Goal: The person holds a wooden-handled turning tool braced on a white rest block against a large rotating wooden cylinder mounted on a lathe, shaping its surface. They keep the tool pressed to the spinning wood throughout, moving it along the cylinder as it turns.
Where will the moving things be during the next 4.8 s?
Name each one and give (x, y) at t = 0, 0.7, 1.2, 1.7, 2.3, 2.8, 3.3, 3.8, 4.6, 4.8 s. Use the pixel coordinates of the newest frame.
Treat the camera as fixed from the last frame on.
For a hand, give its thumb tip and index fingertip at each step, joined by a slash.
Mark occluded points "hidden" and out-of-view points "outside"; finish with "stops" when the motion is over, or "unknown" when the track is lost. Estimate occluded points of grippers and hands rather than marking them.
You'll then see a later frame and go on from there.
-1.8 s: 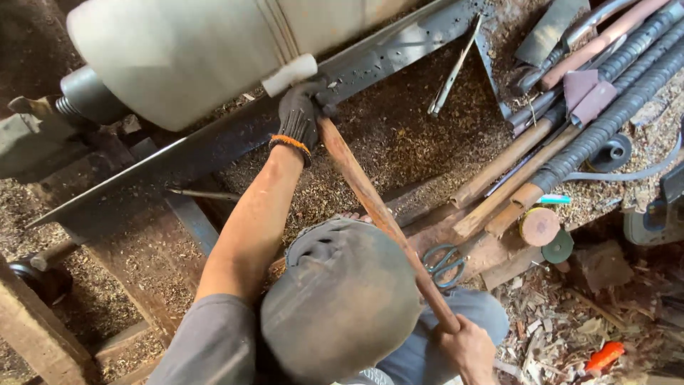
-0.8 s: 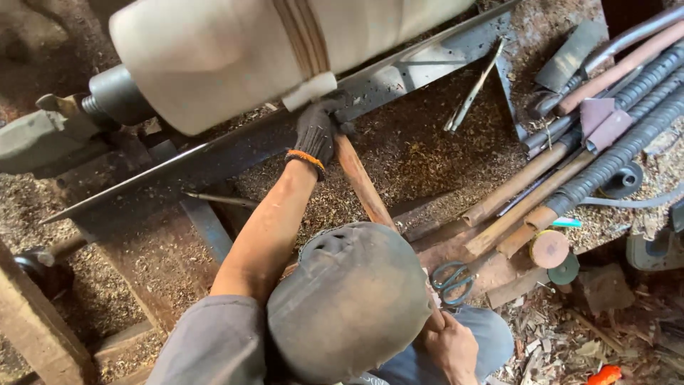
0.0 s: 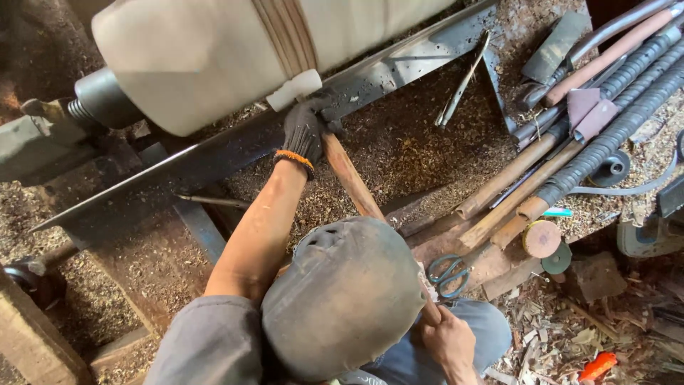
white rest block: (294, 90) (291, 94) (288, 89) (281, 94) (286, 92) (282, 92) (282, 92) (272, 93) (274, 91) (273, 97)
left hand: (327, 98)/(325, 102) (320, 104)/(318, 104) (319, 96)/(316, 95) (312, 103)/(309, 104) (315, 99)/(313, 99) (314, 99)/(310, 100) (309, 98)/(306, 100) (308, 105)/(303, 108) stops
right hand: (429, 321)/(431, 310) (410, 298)/(417, 289) (410, 296)/(417, 286) (411, 299)/(417, 288) (412, 291)/(416, 286) (411, 294)/(415, 286) (412, 292)/(416, 284) (408, 289)/(415, 284) (413, 287)/(419, 286) (412, 289)/(419, 289)

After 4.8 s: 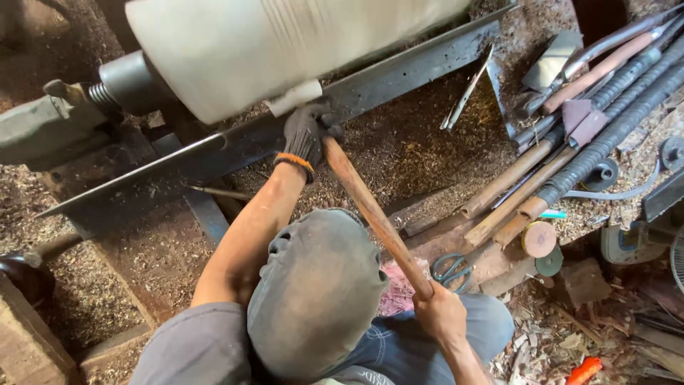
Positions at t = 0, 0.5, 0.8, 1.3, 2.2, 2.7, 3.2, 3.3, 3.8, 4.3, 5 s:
left hand: (325, 105)/(321, 106) (325, 104)/(322, 110) (323, 105)/(324, 106) (326, 103)/(322, 108) (320, 107)/(314, 108) (324, 101)/(321, 100) (320, 103)/(318, 102) (321, 106)/(315, 107) (315, 107)/(311, 104) stops

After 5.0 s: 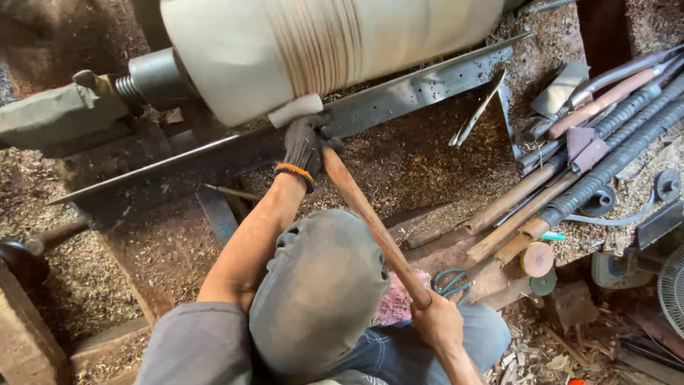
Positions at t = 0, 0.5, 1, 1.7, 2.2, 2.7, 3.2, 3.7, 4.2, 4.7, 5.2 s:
wooden-handled turning tool: (375, 226) (375, 223) (373, 222) (373, 224) (374, 226) (372, 224) (376, 224) (350, 198) (365, 216) (360, 205) (357, 203)
white rest block: (295, 110) (298, 111) (294, 113) (297, 117) (295, 119) (292, 114) (293, 116) (294, 125) stops

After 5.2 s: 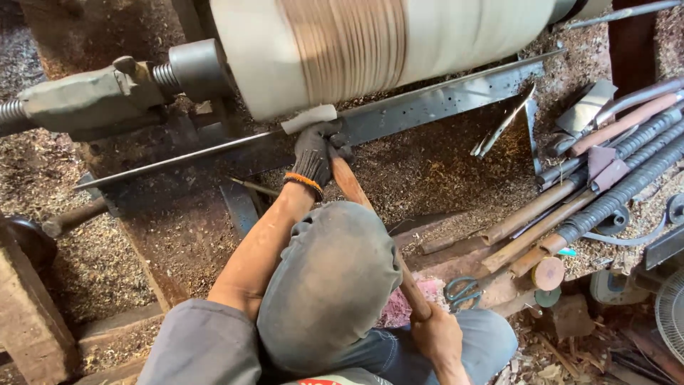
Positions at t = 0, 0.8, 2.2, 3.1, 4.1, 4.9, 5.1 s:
wooden-handled turning tool: (367, 205) (354, 195) (362, 209) (352, 198) (349, 192) (348, 194) (348, 198)
white rest block: (309, 119) (306, 125) (300, 123) (296, 123) (296, 127) (292, 126) (289, 128)
left hand: (334, 123)/(331, 123) (333, 125)/(332, 127) (324, 128)/(320, 131) (324, 131)/(319, 134) (324, 129)/(317, 129) (319, 132)/(315, 132) (319, 131)/(311, 134)

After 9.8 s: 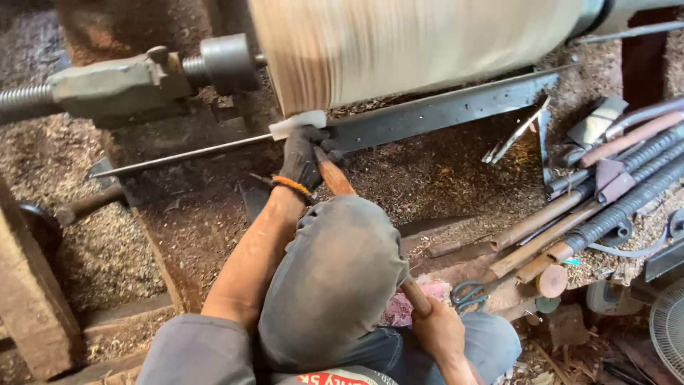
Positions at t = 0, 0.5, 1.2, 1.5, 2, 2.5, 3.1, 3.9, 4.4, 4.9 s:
wooden-handled turning tool: (345, 191) (344, 193) (339, 198) (408, 244) (445, 247) (451, 243) (448, 239) (454, 244) (448, 241) (449, 241)
white rest block: (298, 124) (295, 121) (289, 128) (356, 118) (417, 116) (426, 113) (418, 104) (435, 107) (424, 108) (422, 111)
left hand: (324, 133)/(323, 134) (319, 131)/(315, 133) (315, 133)/(312, 137) (379, 132)/(375, 135) (439, 131)/(443, 128) (446, 131)/(447, 134) (438, 127)/(443, 120) (457, 129)/(463, 127) (443, 129)/(449, 127) (443, 126)/(451, 127)
right hand: (417, 306)/(422, 305) (412, 309)/(418, 305) (410, 313)/(416, 309) (431, 335)/(440, 335) (457, 335)/(463, 340) (464, 337)/(469, 338) (463, 334)/(468, 332) (459, 341)/(467, 341) (462, 338)/(468, 337) (462, 334)/(467, 333)

